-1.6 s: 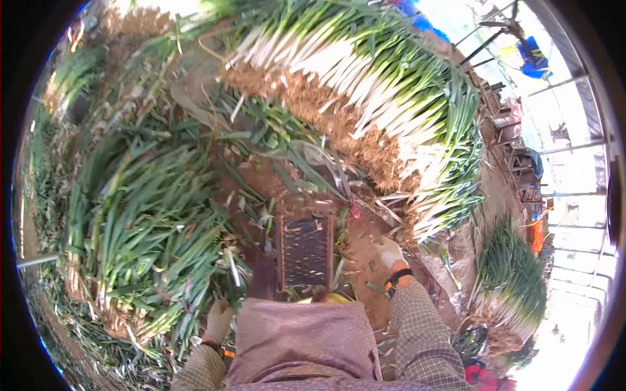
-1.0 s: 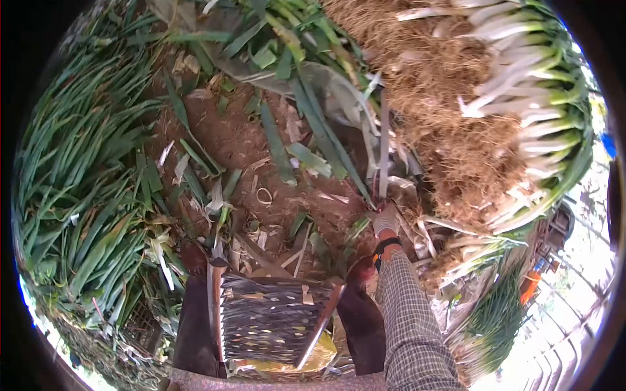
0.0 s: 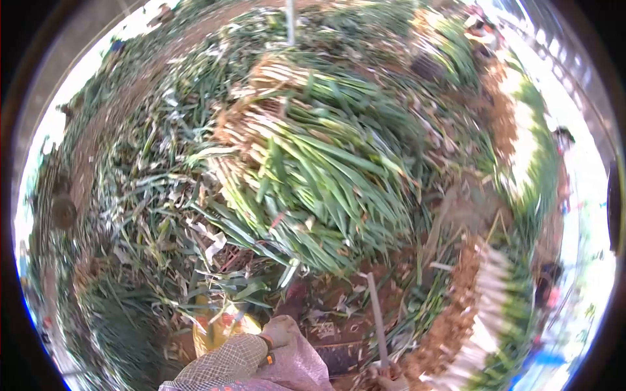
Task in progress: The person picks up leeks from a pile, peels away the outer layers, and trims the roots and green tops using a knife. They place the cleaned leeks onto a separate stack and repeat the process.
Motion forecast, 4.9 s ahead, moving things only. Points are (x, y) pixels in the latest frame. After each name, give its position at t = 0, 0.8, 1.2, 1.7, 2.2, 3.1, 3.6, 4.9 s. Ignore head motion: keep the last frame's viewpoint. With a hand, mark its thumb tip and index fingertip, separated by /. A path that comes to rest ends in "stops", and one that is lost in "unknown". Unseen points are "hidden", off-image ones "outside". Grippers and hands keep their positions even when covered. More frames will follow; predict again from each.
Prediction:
long knife with red handle: (379, 327) (313, 207) (284, 181) (286, 169) (268, 167) (343, 122) (293, 167) (350, 169)
bent leek with short leaves: hidden (214, 149) (214, 149) (212, 149) (184, 162) (204, 169) stops
bunch of unpeeled leeks: (240, 191) (240, 191) (240, 191) (240, 191) (218, 193) (241, 209) stops
left hand: (293, 332)/(292, 324) (231, 207)/(233, 209) (222, 167)/(216, 159) (220, 159)/(219, 163) (189, 164)/(192, 164) (257, 139)/(252, 138) (236, 143)/(236, 147) (343, 261)/(341, 262)
right hand: (379, 376)/(386, 363) (334, 262)/(342, 256) (283, 228)/(284, 224) (272, 217)/(275, 216) (248, 222)/(251, 219) (336, 173)/(337, 172) (322, 179)/(322, 178) (376, 206)/(374, 203)

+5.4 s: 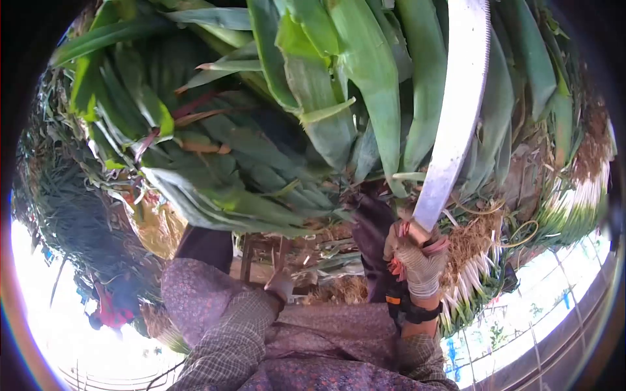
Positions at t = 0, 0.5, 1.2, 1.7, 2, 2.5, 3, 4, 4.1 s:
long knife with red handle: (457, 122) (376, 30) (324, 301) (301, 304) (246, 295) (307, 345) (151, 380) hidden hidden
red tie straps: (204, 232) (204, 232) (175, 128) (116, 212) (99, 252) (86, 298) (71, 234) (101, 60) (90, 131)
left hand: (289, 285)/(290, 281) (313, 263)/(312, 261) (113, 217)/(113, 198) (190, 252)/(188, 222) (162, 257)/(165, 235) (105, 380)/(92, 371) (62, 275)/(62, 267) (50, 98)/(54, 93) (33, 143)/(34, 138)
right hand: (392, 242)/(401, 211) (404, 227)/(409, 190) (383, 335)/(386, 309) (357, 326)/(355, 323) (301, 315)/(306, 308) (367, 366)/(367, 354) outside unknown

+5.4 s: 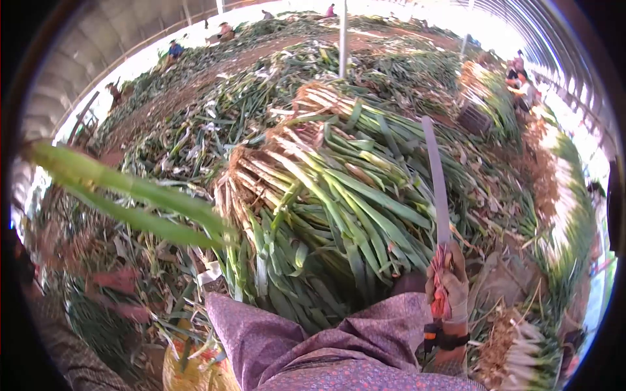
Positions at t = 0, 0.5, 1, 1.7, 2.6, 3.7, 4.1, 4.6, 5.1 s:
long knife with red handle: (439, 195) (424, 212) (460, 232) (478, 267) (439, 334) (465, 389) (450, 370) stops
red tie straps: (117, 293) (274, 266) (393, 230) (382, 297) (375, 295) (347, 304) (336, 318) (422, 368) (408, 342)
bent leek with short leaves: (59, 164) (252, 255) hidden hidden hidden hidden hidden hidden hidden
left hand: (62, 174)/(65, 172) (233, 193)/(235, 188) (397, 185)/(393, 194) (380, 285)/(378, 285) (371, 288)/(366, 290) (342, 293)/(341, 293) (282, 308)/(295, 293) (455, 368)/(457, 354) (412, 318)/(407, 319)
right hand: (445, 272)/(452, 241) (427, 290)/(436, 254) (464, 302)/(469, 278) (493, 339)/(493, 320) (475, 366)/(474, 352) outside (438, 389)/(442, 388) (389, 388)/(382, 370) unknown

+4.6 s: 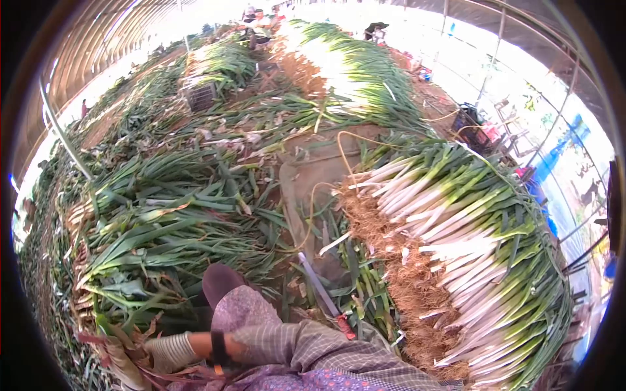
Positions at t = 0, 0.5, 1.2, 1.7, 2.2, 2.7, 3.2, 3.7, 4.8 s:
air nozzle with hose: hidden hidden hidden hidden hidden hidden hidden (114, 223) (56, 322)
red tie straps: (127, 347) (156, 332) (151, 337) hidden hidden hidden hidden hidden hidden
left hand: (104, 333)/(108, 321) (120, 316)/(129, 318) (125, 308)/(137, 311) (169, 336)/(168, 336) (235, 345)/(238, 341) (218, 296)/(224, 297) (203, 319)/(208, 321) (114, 276)/(110, 260) (111, 361)/(114, 363)
right hand: (158, 378)/(139, 366) (465, 169)/(460, 164) (156, 346)/(152, 333) (404, 159)/(396, 162) (292, 244)/(293, 244) (246, 245)/(249, 237) (263, 231)/(269, 221) (122, 214)/(121, 206) (57, 321)/(61, 315)

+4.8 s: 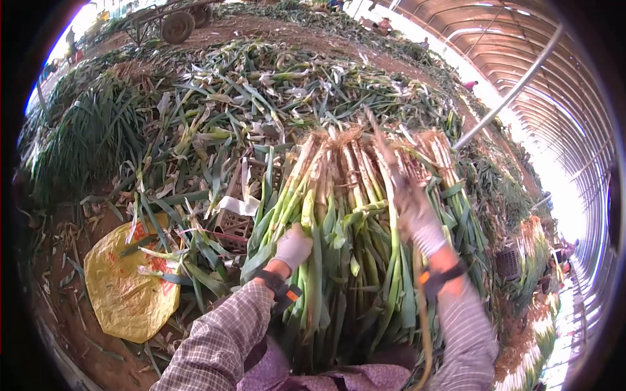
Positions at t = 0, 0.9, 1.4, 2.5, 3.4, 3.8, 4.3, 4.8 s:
air nozzle with hose: (391, 166) (326, 274) (342, 204) (344, 346) (338, 333) (343, 324) (377, 249) (318, 275)
thick leek: (309, 205) (314, 222) (326, 216) (347, 245) (346, 236) (340, 238) (362, 248) (358, 228)
left hand: (308, 237)/(300, 231) (314, 268)/(306, 239) (314, 252)/(315, 235) (338, 299)/(341, 262) (335, 290)/(331, 253) (334, 284)/(328, 248) (343, 285)/(346, 264) (304, 234)/(291, 226)
right hand: (403, 187)/(399, 186) (323, 308)/(334, 290) (337, 215)/(343, 212) (336, 378)/(353, 351) (333, 363)/(351, 340) (338, 352)/(356, 329) (368, 269)/(374, 259) (318, 302)/(327, 281)

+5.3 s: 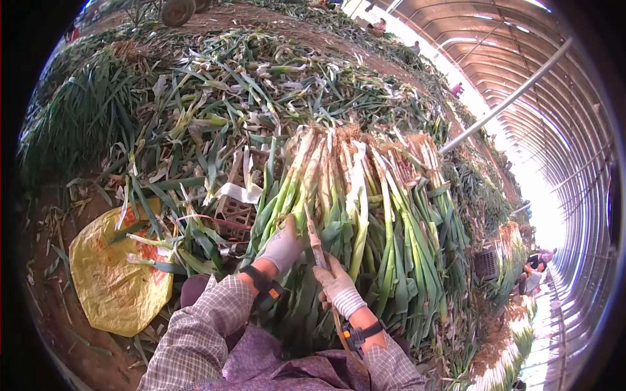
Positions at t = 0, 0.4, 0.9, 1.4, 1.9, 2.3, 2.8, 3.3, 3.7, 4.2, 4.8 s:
air nozzle with hose: (316, 244) (308, 254) (318, 212) (326, 173) (334, 254) (323, 214) (326, 247) (288, 259) (280, 243) (277, 191) (315, 229)
slender leek: (301, 200) (301, 192) (303, 191) (298, 181) (271, 165) (260, 169) (259, 176) stops
long leek: hidden hidden hidden hidden hidden (286, 182) (288, 180) (270, 179) (271, 189) (267, 182) (263, 183)
left hand: (299, 241)/(290, 218) (292, 220)/(291, 216) (295, 227)/(292, 209) (282, 212)/(286, 210) (269, 186)/(267, 177) (262, 200)/(261, 192) (285, 201)/(278, 201) (271, 204)/(271, 199) (267, 210)/(269, 195) (261, 216)/(263, 190) (290, 209)/(280, 203)
right hand: (315, 269)/(322, 255) (309, 280)/(316, 262) (314, 234)/(323, 225) (323, 180)/(326, 184) (332, 276)/(339, 262) (322, 237)/(327, 229) (325, 277)/(330, 262) (288, 292)/(298, 268) (278, 267)/(291, 250) (273, 204)/(278, 204) (311, 249)/(320, 240)

